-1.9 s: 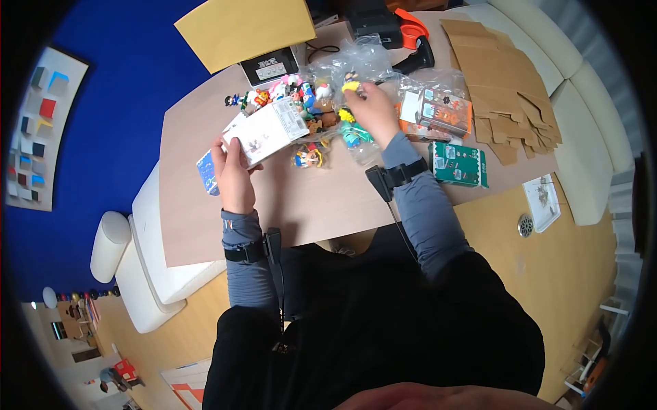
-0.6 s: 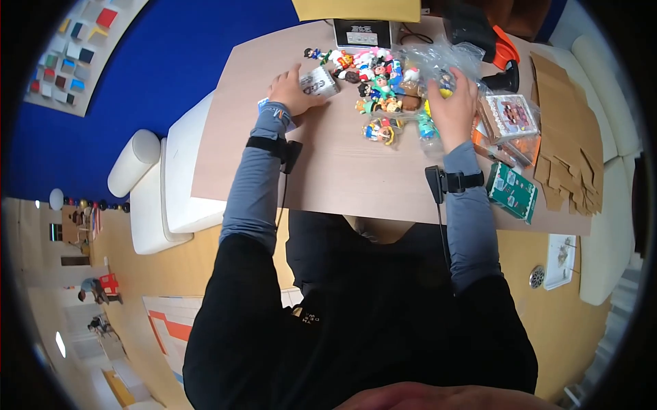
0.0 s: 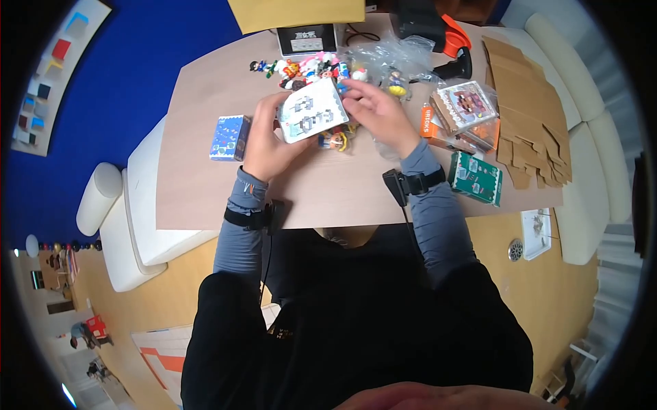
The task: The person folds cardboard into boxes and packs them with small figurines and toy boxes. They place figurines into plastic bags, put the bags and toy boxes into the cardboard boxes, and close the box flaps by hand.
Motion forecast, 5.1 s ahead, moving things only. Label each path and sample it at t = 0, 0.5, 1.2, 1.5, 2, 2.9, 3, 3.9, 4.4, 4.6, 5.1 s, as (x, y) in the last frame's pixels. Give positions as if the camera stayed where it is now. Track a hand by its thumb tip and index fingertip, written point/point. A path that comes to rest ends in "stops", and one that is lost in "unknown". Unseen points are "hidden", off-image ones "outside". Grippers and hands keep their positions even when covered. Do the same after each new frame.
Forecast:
white BRICKS toy box: (312, 111) (323, 105) (339, 97) (348, 101) (352, 116) (340, 64) (337, 61) (288, 88) (287, 107) (283, 108) (281, 106)
clear plastic figurine bag: hidden hidden hidden hidden hidden (362, 94) (362, 92) (363, 86) (354, 92) (348, 100) (343, 101)
Mickey Mouse figurine: hidden hidden hidden hidden hidden hidden hidden (378, 93) (371, 97) (371, 104) (369, 105)
blue and white rabbit figurine: hidden hidden hidden hidden hidden hidden hidden (360, 81) (350, 89) (347, 98) (347, 98)
left hand: (311, 137)/(291, 96) (325, 133)/(302, 90) (327, 119)/(319, 86) (317, 118)/(326, 86) (341, 105)/(332, 84) (339, 70)/(308, 41) (337, 69)/(306, 39) (259, 93)/(261, 86) (256, 100)/(273, 85) (256, 98)/(273, 86) (256, 99)/(273, 92)
right hand: (347, 101)/(345, 83) (349, 97)/(340, 89) (366, 87)/(363, 67) (378, 78)/(364, 76) (372, 79)/(355, 80) (384, 72)/(353, 73) (381, 73)/(353, 75) (388, 74)/(366, 71) (397, 70)/(354, 69) (391, 72)/(348, 75) (380, 80)/(353, 78)

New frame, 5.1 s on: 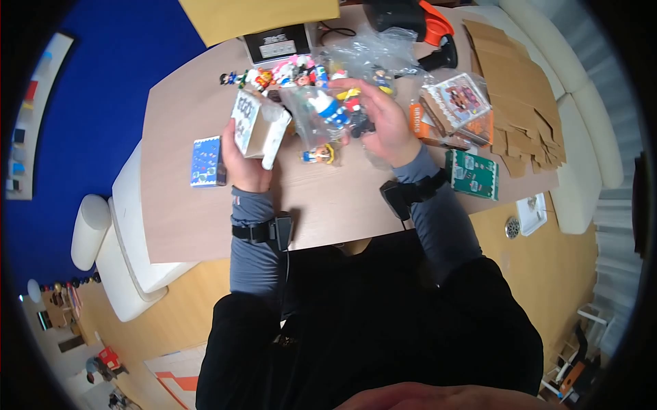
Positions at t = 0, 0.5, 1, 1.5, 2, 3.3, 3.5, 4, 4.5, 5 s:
white BRICKS toy box: (258, 125) (261, 102) (358, 94) (476, 84) (467, 94) stops
blue toy box: (208, 162) (208, 162) (208, 162) (208, 162) (208, 162) (310, 124) (315, 121) (304, 115) (320, 110) (309, 93)
clear plastic figurine bag: (326, 113) (320, 131) hidden hidden hidden hidden hidden hidden hidden (337, 131)
blue and white rabbit figurine: (330, 109) (323, 127) hidden hidden hidden hidden hidden hidden hidden (328, 129)
left hand: (230, 121)/(247, 109) (236, 119)/(241, 104) (318, 90)/(306, 56) (455, 78)/(437, 41) (344, 85)/(309, 60) (301, 160)/(301, 120) (315, 155)/(306, 110) (302, 131)/(280, 105) (311, 124)/(293, 91) (290, 101)/(266, 73)
right hand: (366, 86)/(334, 85) (329, 113)/(327, 106) (331, 120)/(322, 102) (329, 121)/(327, 106) (332, 109)/(330, 105) (338, 104)/(326, 89) (339, 104)/(327, 98) (332, 106)/(327, 98) (336, 119)/(327, 95) (369, 80)/(356, 73)

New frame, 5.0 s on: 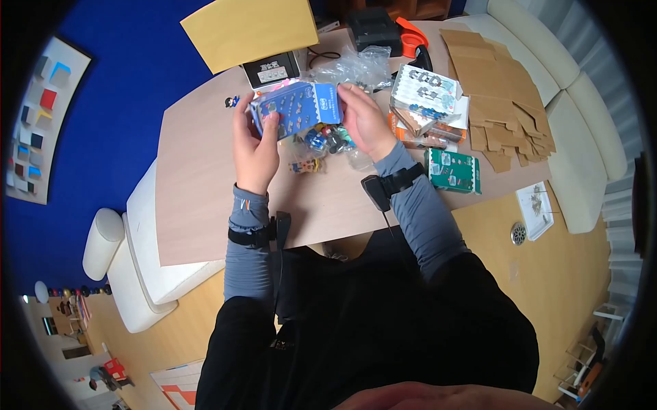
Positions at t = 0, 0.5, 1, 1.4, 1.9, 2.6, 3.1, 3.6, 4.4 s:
blue toy box: (293, 109) (319, 79) (289, 63) (266, 81) (359, 132) (455, 170) (453, 161) stops
small bag with red and blue toys: hidden hidden (330, 99) (334, 101) (334, 103) (334, 106) (324, 103) (315, 100) (319, 103)
left hand: (275, 114)/(256, 94) (308, 72)/(301, 43) (263, 56)/(249, 32) (225, 92)/(229, 76) (321, 121)/(338, 108) (449, 155)/(432, 151) (377, 115)/(368, 110) (301, 98)/(304, 101) (318, 113)/(309, 97)
right hand: (338, 92)/(330, 89) (362, 76)/(326, 82) (352, 79)/(332, 80) (345, 89)/(336, 86) (342, 122)/(331, 102) (342, 91)/(334, 93) (355, 99)/(346, 88) (320, 109)/(319, 96) (327, 105)/(329, 104)

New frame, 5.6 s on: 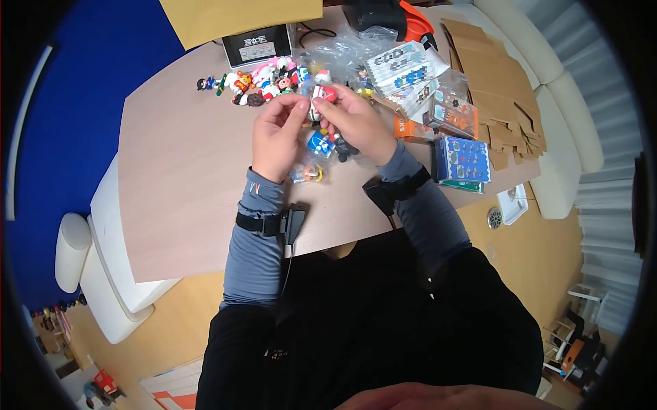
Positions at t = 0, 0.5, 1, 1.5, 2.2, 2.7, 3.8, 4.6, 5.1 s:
clear plastic figurine bag: (328, 145) (328, 145) (328, 145) (328, 145) (328, 145) (328, 145) (319, 124) (324, 124) (319, 127)
small bag with red and blue toys: (321, 99) (320, 95) (318, 95) (300, 102) (302, 101) (291, 104) hidden hidden (301, 121)
blue and white rabbit figurine: (320, 145) (320, 145) (320, 145) (320, 145) (320, 145) (320, 145) (327, 129) (326, 133) (325, 135)
left hand: (309, 109)/(304, 94) (309, 111)/(302, 94) (294, 98)/(291, 85) (304, 111)/(288, 87) (305, 110)/(287, 90) (289, 107)/(276, 92) (308, 115)/(306, 112) (319, 123)/(316, 113) (316, 122)/(315, 115)
right hand: (317, 104)/(312, 99) (320, 102)/(313, 90) (339, 92)/(319, 83) (321, 101)/(321, 89) (322, 103)/(326, 108) (324, 103)/(326, 102) (328, 97)/(326, 100) (324, 115)/(323, 120) (320, 112)/(324, 118)

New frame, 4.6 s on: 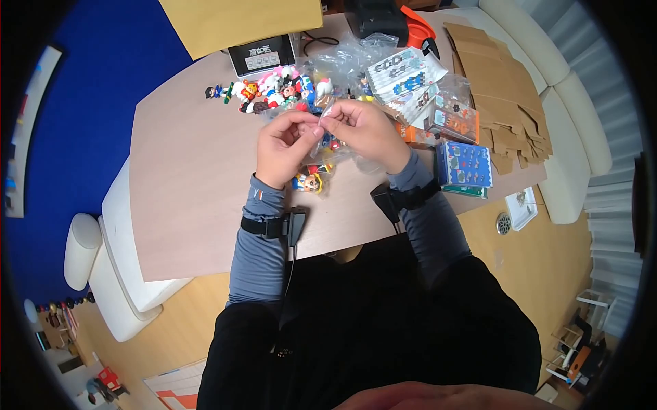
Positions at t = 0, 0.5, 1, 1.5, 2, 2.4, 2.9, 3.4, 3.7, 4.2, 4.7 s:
clear plastic figurine bag: (323, 131) (320, 135) (308, 130) (300, 121) (306, 115) (309, 109) (299, 81) (305, 80) (312, 74) (490, 42) (481, 64)
Mickey Mouse figurine: hidden hidden hidden (326, 109) (328, 111) (327, 100) (313, 73) (311, 89) (295, 94) stops
blue and white rabbit figurine: (326, 140) (326, 142) (312, 136) (305, 126) (308, 122) (316, 119) (304, 93) (298, 102) (306, 115) stops
left hand: (319, 131)/(316, 121) (317, 130)/(316, 123) (282, 108)/(287, 111) (252, 114)/(260, 100) (272, 112)/(268, 107) (284, 112)/(288, 105) (287, 112)/(291, 98) (290, 112)/(295, 98) (286, 110)/(286, 98) (292, 113)/(293, 104) (291, 113)/(293, 107)
right hand: (324, 123)/(323, 128) (319, 120)/(324, 126) (321, 122)/(324, 126) (326, 107)/(314, 106) (336, 97)/(332, 99) (325, 85)/(327, 85) (292, 54)/(298, 53) (301, 51)/(303, 55) (335, 33)/(334, 42) (544, 61)/(541, 57) (496, 107)/(497, 104)

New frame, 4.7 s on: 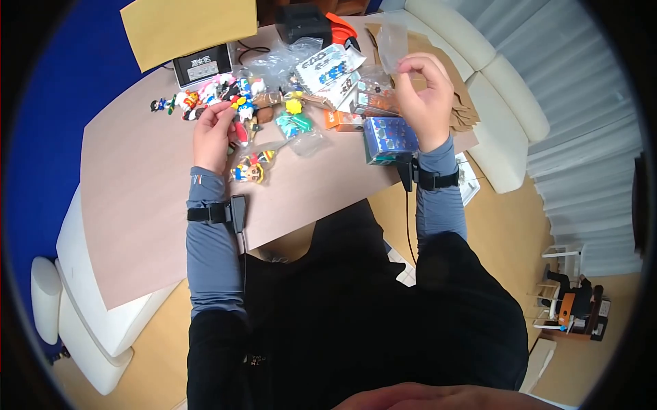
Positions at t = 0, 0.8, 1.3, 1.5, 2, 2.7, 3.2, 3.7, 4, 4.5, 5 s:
clear plastic figurine bag: (391, 43) (376, 65) stops
small bag with red and blue toys: (239, 132) (239, 132) (239, 132) (239, 132) (241, 137) (225, 132) (230, 134) (230, 134) (230, 134) (213, 130) (197, 131)
blue and white rabbit figurine: (247, 112) (247, 112) (247, 112) (247, 112) (247, 112) (247, 112) (234, 105) (203, 114) (204, 120) hidden hidden
left hand: (231, 109)/(232, 105) (212, 110)/(213, 108) (219, 114)/(215, 114) (224, 113)/(217, 113) (245, 128)/(237, 123) (215, 111)/(212, 108) (231, 115)/(228, 115) (192, 118)/(192, 117) (196, 115)/(192, 122) (206, 113)/(209, 121) (173, 117)/(180, 124)
right hand: (405, 70)/(405, 67) (372, 63)/(378, 55) (265, 114)/(265, 106) (250, 123)/(256, 117) (253, 125)/(256, 117) (258, 134)/(257, 117) (255, 137)/(257, 121) (254, 135)/(257, 122) (255, 135)/(257, 121) (255, 134)/(257, 121) (251, 121)/(246, 111)

